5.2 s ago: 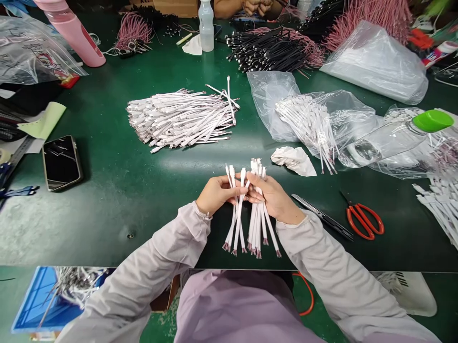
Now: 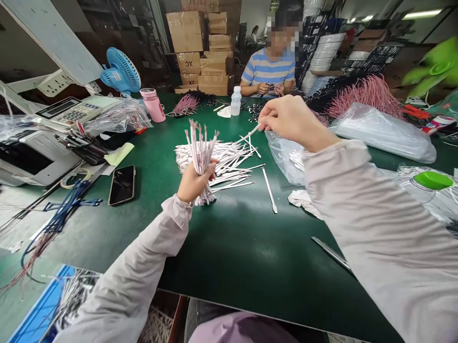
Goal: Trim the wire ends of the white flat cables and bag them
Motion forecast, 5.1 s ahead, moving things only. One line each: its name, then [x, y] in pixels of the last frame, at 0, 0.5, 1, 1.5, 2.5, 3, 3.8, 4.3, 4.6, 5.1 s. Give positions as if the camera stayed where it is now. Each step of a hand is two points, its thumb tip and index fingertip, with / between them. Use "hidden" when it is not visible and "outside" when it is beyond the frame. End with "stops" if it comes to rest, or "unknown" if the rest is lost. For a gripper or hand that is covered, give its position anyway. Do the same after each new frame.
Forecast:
thick bundle of white flat cables: [203, 164] [242, 188] [245, 192] [244, 192] [238, 191] [236, 192] [250, 184] [246, 193] [251, 191] [255, 190]
single white flat cable: [253, 131] [257, 175] [258, 190] [258, 194] hidden hidden hidden hidden hidden hidden
left hand: [218, 163]/[220, 163] [264, 182]/[260, 184] [264, 185]/[258, 187] [264, 183]/[258, 191] [260, 189]/[248, 183] [252, 189]/[247, 185] [267, 184]/[256, 181] [265, 187]/[255, 186] [263, 200]/[264, 203] [262, 203]/[262, 204]
right hand: [259, 117]/[258, 127] [257, 170]/[255, 156] [256, 174]/[252, 166] [258, 177]/[253, 163] [384, 298]/[371, 281] [378, 292]/[370, 274] [371, 293]/[358, 273] [363, 293]/[360, 267] [359, 283]/[356, 261] [361, 297]/[361, 271]

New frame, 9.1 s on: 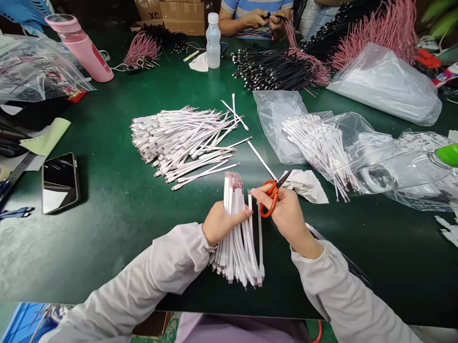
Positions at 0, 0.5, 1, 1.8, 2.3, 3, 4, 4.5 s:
left hand: [253, 212]/[248, 215] [253, 208]/[249, 205] [254, 206]/[250, 207] [255, 204]/[252, 209] [258, 214]/[252, 214] stops
right hand: [250, 189]/[254, 200] [258, 186]/[254, 185] [256, 188]/[253, 193] [256, 187]/[258, 193] [253, 187]/[254, 193] [254, 188]/[253, 193] [260, 185]/[263, 191] [256, 190]/[256, 191]

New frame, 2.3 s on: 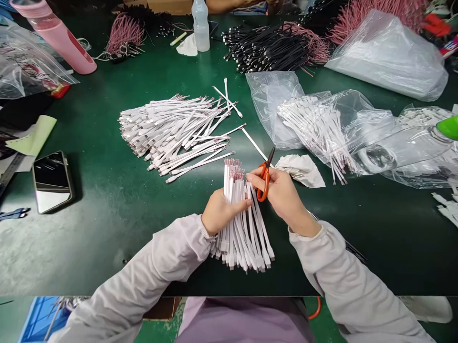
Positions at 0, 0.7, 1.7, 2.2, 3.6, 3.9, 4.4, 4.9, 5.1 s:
red-handled scissors: [264, 177] [263, 178] [268, 176] [265, 183] [266, 183] [265, 188] [267, 182] [266, 187] [264, 187]
left hand: [253, 201]/[246, 202] [252, 198]/[245, 203] [250, 195]/[246, 202] [250, 196]/[245, 202] [251, 196]/[245, 202] [249, 195]/[244, 202] [247, 193]/[245, 189] [248, 194]/[242, 192] [249, 195]/[242, 192]
right hand: [245, 175]/[247, 181] [246, 176]/[246, 181] [253, 172]/[256, 178] [250, 178]/[249, 178] [251, 180]/[246, 174] [254, 182]/[246, 178] [251, 177]/[249, 180] [255, 182]/[245, 177] [253, 183]/[243, 176]

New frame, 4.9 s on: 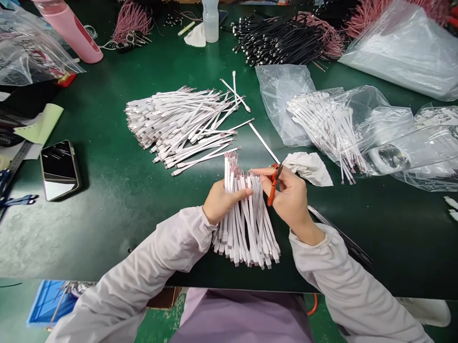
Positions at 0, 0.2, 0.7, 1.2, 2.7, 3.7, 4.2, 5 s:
red-handled scissors: [274, 183] [272, 182] [268, 182] [273, 181] [265, 185] [267, 204] [269, 196] [274, 188]
left hand: [255, 190]/[248, 188] [255, 191]/[248, 187] [260, 195]/[251, 187] [255, 187]/[246, 192] [257, 189]/[251, 193] [250, 181]/[244, 189] [250, 183]/[247, 187] [254, 189]/[247, 189]
right hand: [263, 178]/[252, 172] [261, 178]/[250, 171] [251, 179]/[249, 175] [256, 176]/[255, 181] [251, 181]/[251, 183] [246, 205]/[265, 220] [250, 191]/[259, 205] [261, 185]/[253, 178]

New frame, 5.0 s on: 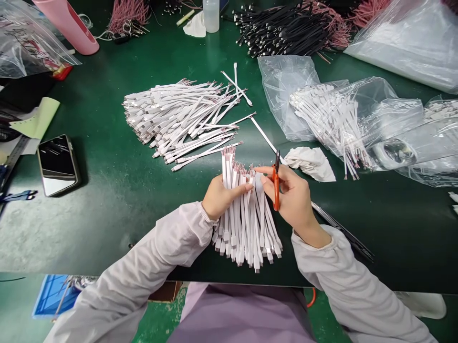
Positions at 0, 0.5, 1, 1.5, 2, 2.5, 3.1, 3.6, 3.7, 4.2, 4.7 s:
red-handled scissors: [276, 183] [276, 182] [276, 182] [274, 181] [271, 179] [277, 177] [277, 173] [275, 175] [278, 175] [267, 177] [274, 175]
left hand: [255, 184]/[248, 185] [252, 179]/[251, 181] [255, 183]/[248, 185] [255, 184]/[250, 182] [255, 184]/[252, 187] [255, 183]/[249, 187] [257, 184]/[248, 189] [257, 182]/[251, 190] [256, 180]/[253, 191] [252, 176]/[247, 183] [251, 176]/[244, 184]
right hand: [262, 180]/[255, 173] [262, 178]/[256, 170] [263, 179]/[256, 175] [259, 178]/[257, 173] [255, 176]/[253, 175] [258, 174]/[260, 181] [257, 171]/[258, 177] [256, 173]/[254, 178] [257, 172]/[254, 178] [274, 174]/[264, 172] [275, 172]/[267, 170]

